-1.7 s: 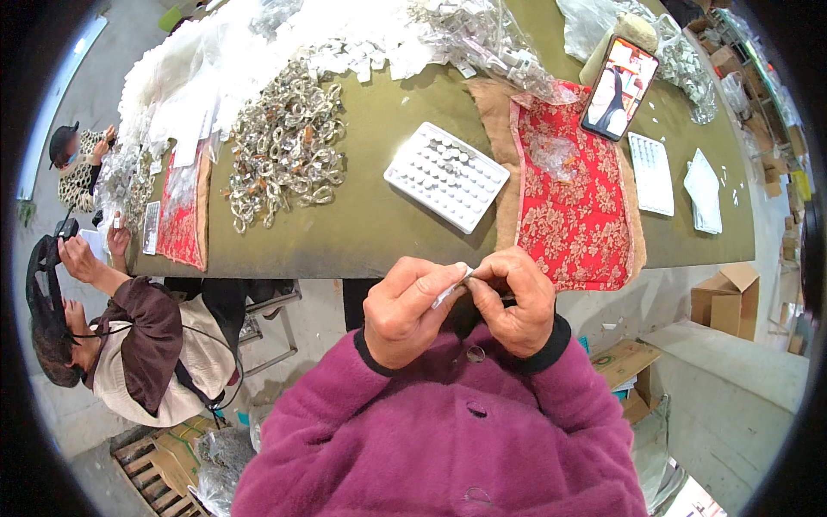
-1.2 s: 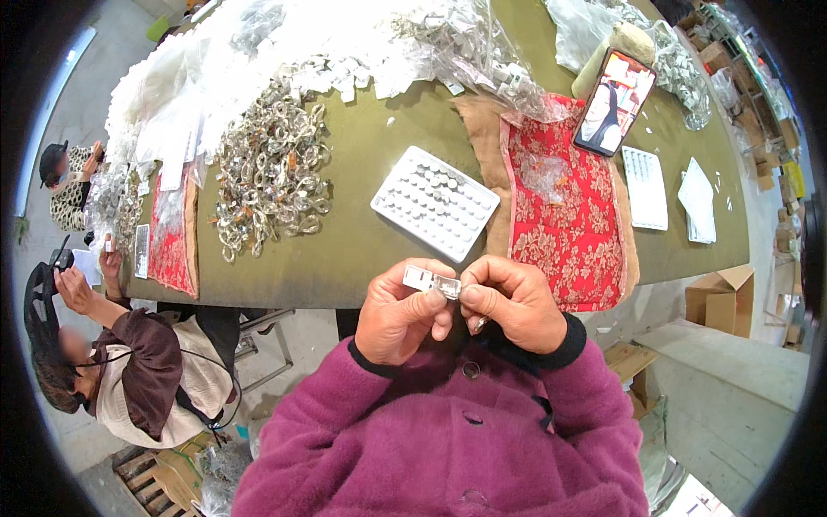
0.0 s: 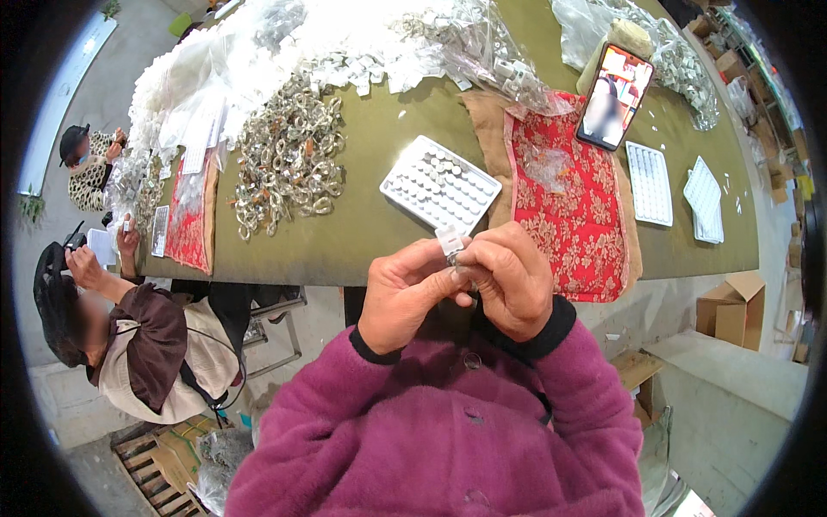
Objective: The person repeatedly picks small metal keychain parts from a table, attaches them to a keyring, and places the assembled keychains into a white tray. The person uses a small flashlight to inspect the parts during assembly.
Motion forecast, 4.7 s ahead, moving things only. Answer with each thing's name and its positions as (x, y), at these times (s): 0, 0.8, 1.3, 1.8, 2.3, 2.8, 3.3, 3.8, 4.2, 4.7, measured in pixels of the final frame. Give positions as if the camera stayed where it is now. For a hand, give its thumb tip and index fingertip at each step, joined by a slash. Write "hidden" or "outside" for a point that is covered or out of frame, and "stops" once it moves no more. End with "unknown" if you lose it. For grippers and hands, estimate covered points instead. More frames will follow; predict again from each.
white battery case with LED string: (451, 246) (462, 286) (414, 244) (437, 251) (459, 265) (468, 286) (471, 285) (479, 281) (487, 296) (511, 287)
left hand: (459, 270)/(466, 239) (458, 310)/(464, 281) (418, 269)/(424, 242) (440, 274)/(445, 249) (455, 280)/(465, 259) (469, 306)/(471, 283) (477, 304)/(476, 279) (471, 290)/(476, 255) (476, 306)/(486, 278) (505, 298)/(515, 273)
right hand: (466, 266)/(467, 250) (465, 293)/(471, 304) (431, 203)/(433, 194) (459, 283)/(446, 259) (494, 288)/(493, 282) (483, 300)/(479, 304) (503, 289)/(499, 277) (497, 286)/(482, 303) (496, 296)/(494, 307) (523, 281)/(519, 291)

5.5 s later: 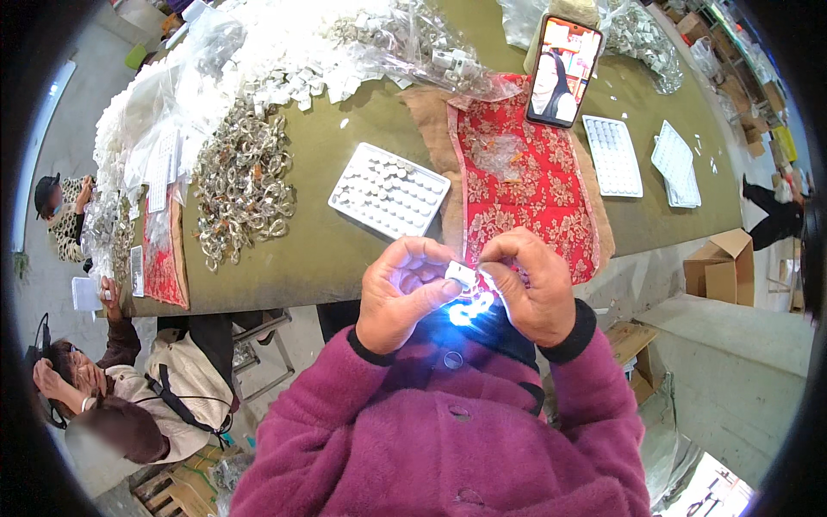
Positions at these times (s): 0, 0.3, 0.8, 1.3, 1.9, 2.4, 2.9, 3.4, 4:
white battery case with LED string: (461, 280) (436, 285) (412, 305) (376, 269) hidden hidden hidden hidden hidden
coiled LED wire string: hidden hidden hidden hidden hidden (294, 200) (263, 208) (382, 271) (438, 276)
left hand: (453, 291)/(444, 257) (425, 286)/(431, 265) (403, 300)/(408, 289) (373, 266)/(378, 242) (281, 175)/(285, 158) (287, 193)/(289, 181) (253, 187)/(249, 172) (361, 269)/(349, 247) (408, 294)/(405, 276)
right hand: (487, 266)/(490, 256) (459, 287)/(459, 277) (434, 311)/(433, 297) (443, 265)/(443, 251) (453, 257)/(458, 247) (454, 254)/(459, 247) (449, 254)/(454, 239) (390, 267)/(383, 248) (428, 286)/(427, 272)

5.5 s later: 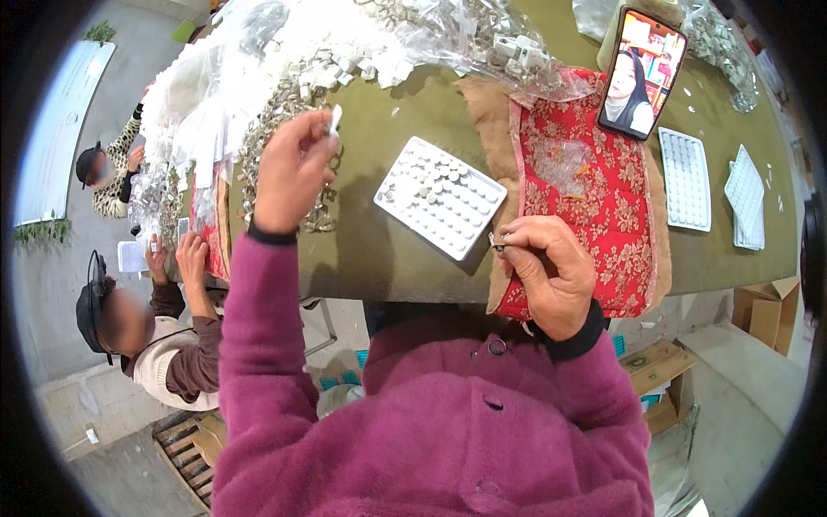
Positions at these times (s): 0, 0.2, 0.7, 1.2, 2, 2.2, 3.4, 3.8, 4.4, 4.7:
coiled LED wire string: (501, 247) (501, 240) (470, 320) (461, 344) (471, 340) (478, 331) (497, 317) (498, 308) (514, 303) (517, 318)
small white battery case: (335, 121) (414, 269) (447, 304) (435, 313) (427, 336) (424, 317) (451, 317) (452, 304) (466, 290) (466, 300)
left hand: (334, 138)/(332, 120) (419, 281)/(415, 249) (459, 320)/(455, 289) (446, 331)/(446, 294) (440, 340)/(430, 319) (432, 331)/(434, 301) (461, 316)/(453, 297) (464, 308)/(460, 291) (480, 301)/(477, 278) (479, 308)/(476, 286)
right hand: (510, 252)/(513, 239) (514, 250)/(512, 241) (474, 318)/(474, 308) (469, 332)/(460, 325) (468, 330)/(475, 322) (468, 335)/(476, 325) (483, 317)/(487, 306) (487, 309)/(491, 297) (505, 302)/(507, 292) (506, 311)/(507, 300)

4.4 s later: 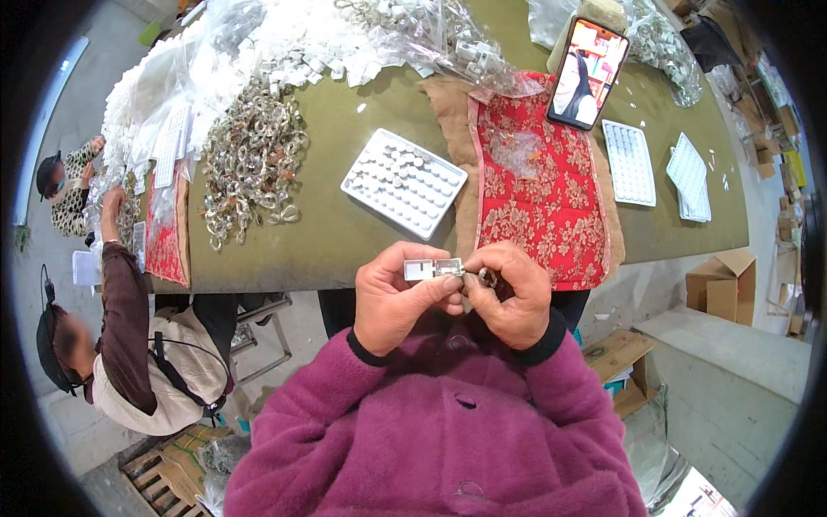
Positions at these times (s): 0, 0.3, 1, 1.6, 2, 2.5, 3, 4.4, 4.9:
coiled LED wire string: (481, 278) (485, 291) (481, 289) (407, 262) (397, 262) (422, 294) (436, 314) (431, 279) (450, 324)
small white battery case: (433, 269) (434, 279) (431, 296) (362, 263) (357, 250) (395, 249) (412, 267) (417, 278) (419, 300)
left hand: (448, 278)/(443, 257) (448, 286)/(443, 265) (448, 312)/(445, 283) (378, 271)/(382, 250) (369, 262)/(367, 242) (400, 272)/(391, 243) (414, 295)/(414, 268) (419, 301)/(417, 274) (435, 322)/(429, 295)
right hand: (472, 278)/(474, 266) (473, 287)/(475, 272) (468, 296)/(464, 297) (433, 244)/(436, 217) (406, 183)/(408, 175) (407, 260)/(412, 262) (422, 273)/(426, 267) (429, 290)/(433, 299) (451, 304)/(445, 294)

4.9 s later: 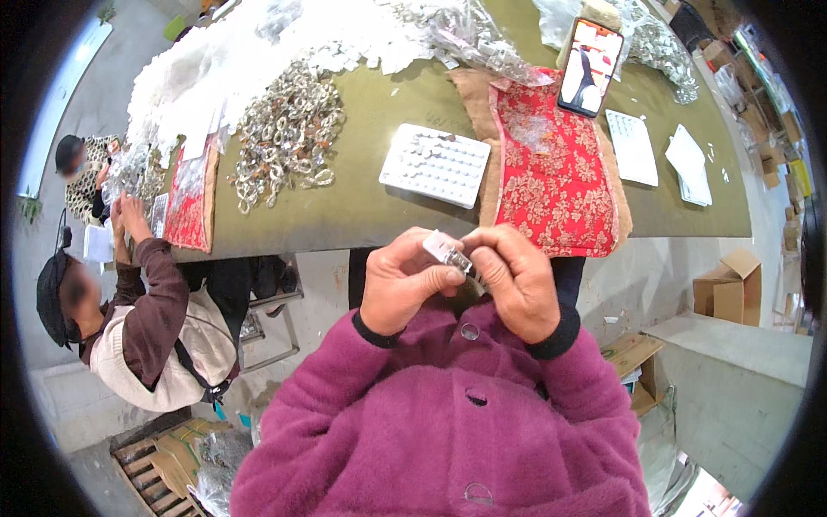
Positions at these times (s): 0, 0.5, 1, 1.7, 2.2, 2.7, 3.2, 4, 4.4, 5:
coiled LED wire string: (474, 277) (471, 278) (514, 252) (541, 235) (527, 254) (499, 270) (484, 280) hidden hidden hidden
small white battery case: (446, 252) (459, 256) (486, 252) (518, 233) (519, 230) (506, 244) (491, 255) hidden hidden hidden
left hand: (460, 275)/(455, 249) (456, 266)/(459, 239) (486, 265)/(484, 239) (512, 243)/(519, 223) (508, 237)/(509, 211) (507, 250)/(517, 232) (486, 247)/(497, 236) (386, 5)/outside (320, 170)/(317, 151) (336, 206)/(324, 182)
right hand: (476, 254)/(470, 247) (480, 259)/(471, 282) (488, 251)/(494, 267) (557, 179)/(561, 171) (539, 235)/(543, 222) (532, 254)/(534, 238) (505, 257)/(507, 245) (500, 195)/(504, 186) (505, 202)/(511, 195) (508, 196)/(511, 190)

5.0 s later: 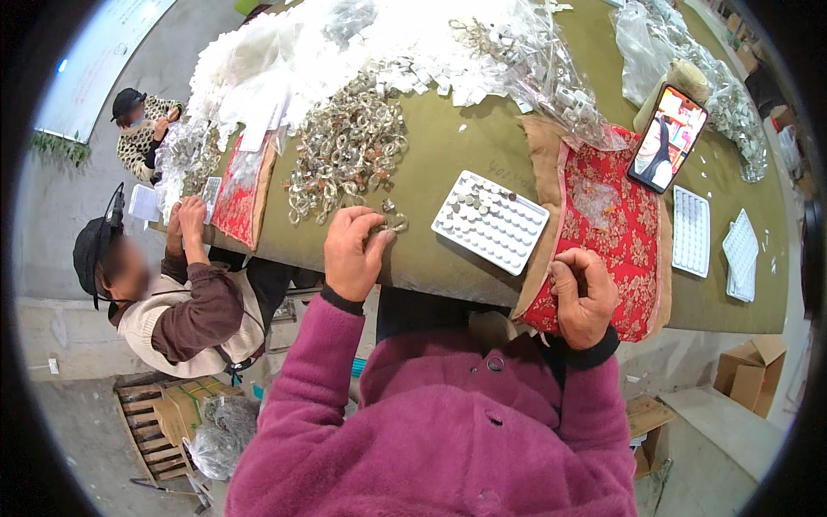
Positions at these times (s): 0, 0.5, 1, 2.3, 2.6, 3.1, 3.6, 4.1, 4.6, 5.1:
coiled LED wire string: (389, 220) (418, 233) (487, 312) (554, 278) (554, 278) (530, 300) (510, 332) (512, 334) (515, 335) (488, 288)
small white battery case: hidden hidden hidden (455, 94) (426, 130) (492, 289) (492, 311) (483, 317) (480, 329) (451, 280)
left hand: (386, 235)/(377, 211) (398, 239)/(394, 228) (481, 318)/(468, 306) (453, 103)/(444, 89) (413, 142)/(420, 118) (501, 300)/(502, 274) (496, 324)/(502, 294) (492, 331)/(496, 301) (494, 340)/(494, 313) (460, 294)/(469, 275)
right hand: (556, 266)/(560, 260) (540, 282)/(552, 268) (497, 325)/(504, 313) (552, 285)/(561, 273) (555, 287)/(564, 276) (532, 305)/(539, 293) (515, 326)/(516, 316) (514, 332)/(519, 326) (509, 330)/(514, 325) (525, 257)/(529, 237)

